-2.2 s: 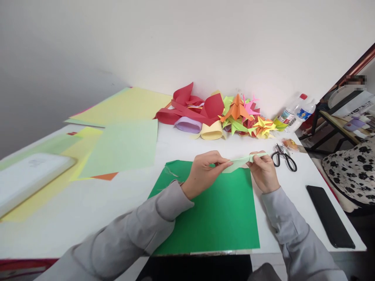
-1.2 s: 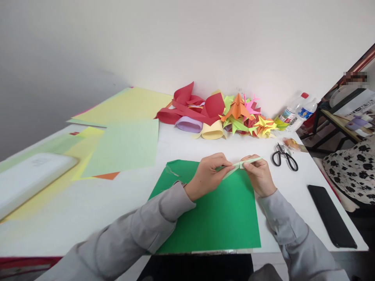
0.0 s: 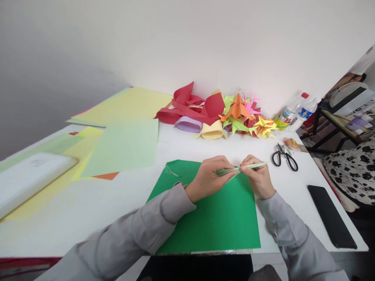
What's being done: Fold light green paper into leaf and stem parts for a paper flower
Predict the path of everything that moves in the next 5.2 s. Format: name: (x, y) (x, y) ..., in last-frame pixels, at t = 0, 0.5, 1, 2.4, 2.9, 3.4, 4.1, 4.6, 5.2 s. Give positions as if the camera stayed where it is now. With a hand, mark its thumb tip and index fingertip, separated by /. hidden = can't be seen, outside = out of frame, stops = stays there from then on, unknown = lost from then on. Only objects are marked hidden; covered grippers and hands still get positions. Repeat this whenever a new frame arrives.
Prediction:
folded light green paper: (240, 169) (240, 167) (240, 166) (236, 172) (230, 162) (233, 164) stops
left hand: (237, 172)/(236, 174) (237, 169)/(236, 173) (235, 167)/(232, 172) (235, 173)/(240, 175) (229, 159)/(229, 160) (231, 158)/(229, 163) (238, 171)/(233, 165) (238, 168)/(229, 166) (233, 168)/(230, 168)
right hand: (240, 167)/(242, 170) (240, 165)/(241, 165) (244, 162)/(246, 161) (237, 167)/(239, 168) (239, 158)/(237, 164) (240, 161)/(242, 169) (237, 162)/(239, 171) (238, 161)/(240, 169) (239, 161)/(243, 166)

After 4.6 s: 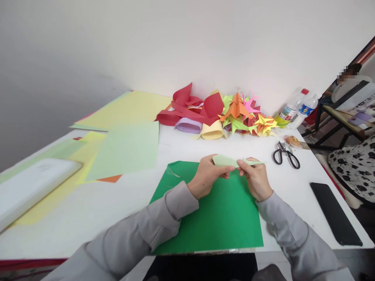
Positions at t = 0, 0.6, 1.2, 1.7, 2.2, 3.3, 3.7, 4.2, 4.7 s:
folded light green paper: (231, 162) (234, 163) (235, 164) (236, 169) (241, 164) (238, 165) stops
left hand: (238, 168)/(230, 165) (233, 167)/(231, 168) (232, 166)/(233, 167) (234, 173)/(239, 165) (235, 166)/(238, 167) (232, 163)/(234, 168) (234, 165)/(232, 164) (231, 163)/(230, 167) (235, 167)/(232, 161)
right hand: (238, 161)/(241, 168) (239, 160)/(244, 165) (239, 160)/(243, 165) (237, 163)/(240, 167) (237, 165)/(238, 162) (242, 160)/(243, 162) (245, 158)/(246, 159) (245, 158)/(246, 159) (242, 160)/(244, 162)

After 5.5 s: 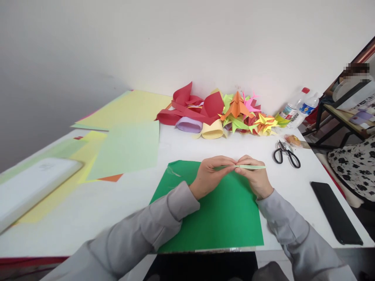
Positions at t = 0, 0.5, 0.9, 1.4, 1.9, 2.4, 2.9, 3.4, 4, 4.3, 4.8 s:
right hand: (235, 170)/(236, 166) (235, 168)/(236, 169) (234, 170)/(235, 168) (237, 166)/(238, 166) (236, 167)/(240, 167) (239, 166)/(243, 165) (238, 165)/(244, 165) (237, 167)/(244, 167) (239, 166)/(246, 167) stops

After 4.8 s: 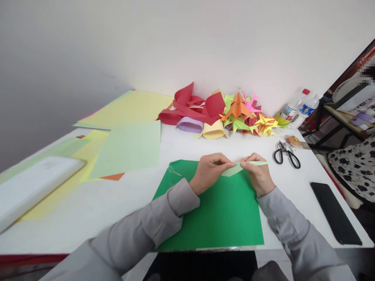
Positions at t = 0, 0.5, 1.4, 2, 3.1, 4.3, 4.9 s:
folded light green paper: (239, 166) (239, 166) (242, 166) (241, 166) (237, 170) (235, 169) (225, 177)
left hand: (235, 165)/(232, 168) (232, 159)/(230, 167) (236, 168)/(236, 165) (235, 169)/(238, 165) (238, 172)/(238, 172) (238, 170)/(239, 172) (239, 170)/(242, 162)
right hand: (241, 164)/(248, 165) (242, 163)/(249, 164) (237, 169)/(244, 168) (236, 169)/(239, 165) (236, 171)/(240, 170) (239, 170)/(240, 166) (242, 163)/(242, 164)

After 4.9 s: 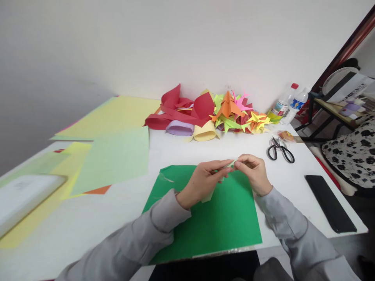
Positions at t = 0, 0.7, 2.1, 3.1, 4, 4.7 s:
folded light green paper: (219, 179) (215, 181) (209, 210) (219, 203) (219, 195) (224, 197)
left hand: (232, 171)/(235, 162) (231, 169)/(234, 170) (233, 169)/(228, 179) (234, 170)/(230, 175) (225, 160)/(223, 166) (225, 159)/(222, 170)
right hand: (234, 163)/(235, 165) (232, 169)/(232, 170) (229, 170)/(229, 173) (233, 161)/(234, 170) (217, 182)/(226, 182) (225, 167)/(221, 174)

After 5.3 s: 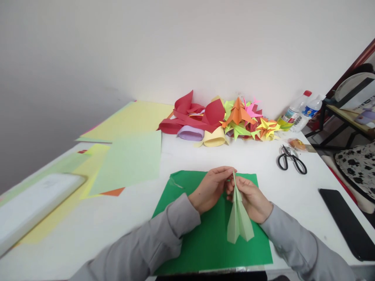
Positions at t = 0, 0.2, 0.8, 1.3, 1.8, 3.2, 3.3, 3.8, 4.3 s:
folded light green paper: (238, 214) (239, 215) (262, 211) (270, 199) (270, 199) (270, 196) stops
left hand: (236, 169)/(236, 174) (235, 169)/(237, 173) (235, 173)/(235, 175) (235, 179)/(235, 181) (233, 177)/(233, 181) (233, 179)/(232, 182) (233, 178)/(233, 182) (234, 179)/(235, 182) (234, 179)/(236, 178)
right hand: (234, 180)/(233, 187) (235, 180)/(234, 187) (239, 179)/(241, 186) (240, 179)/(244, 188) (239, 179)/(243, 186) (239, 178)/(243, 186) (240, 178)/(244, 186) (242, 178)/(247, 186) (243, 178)/(248, 188)

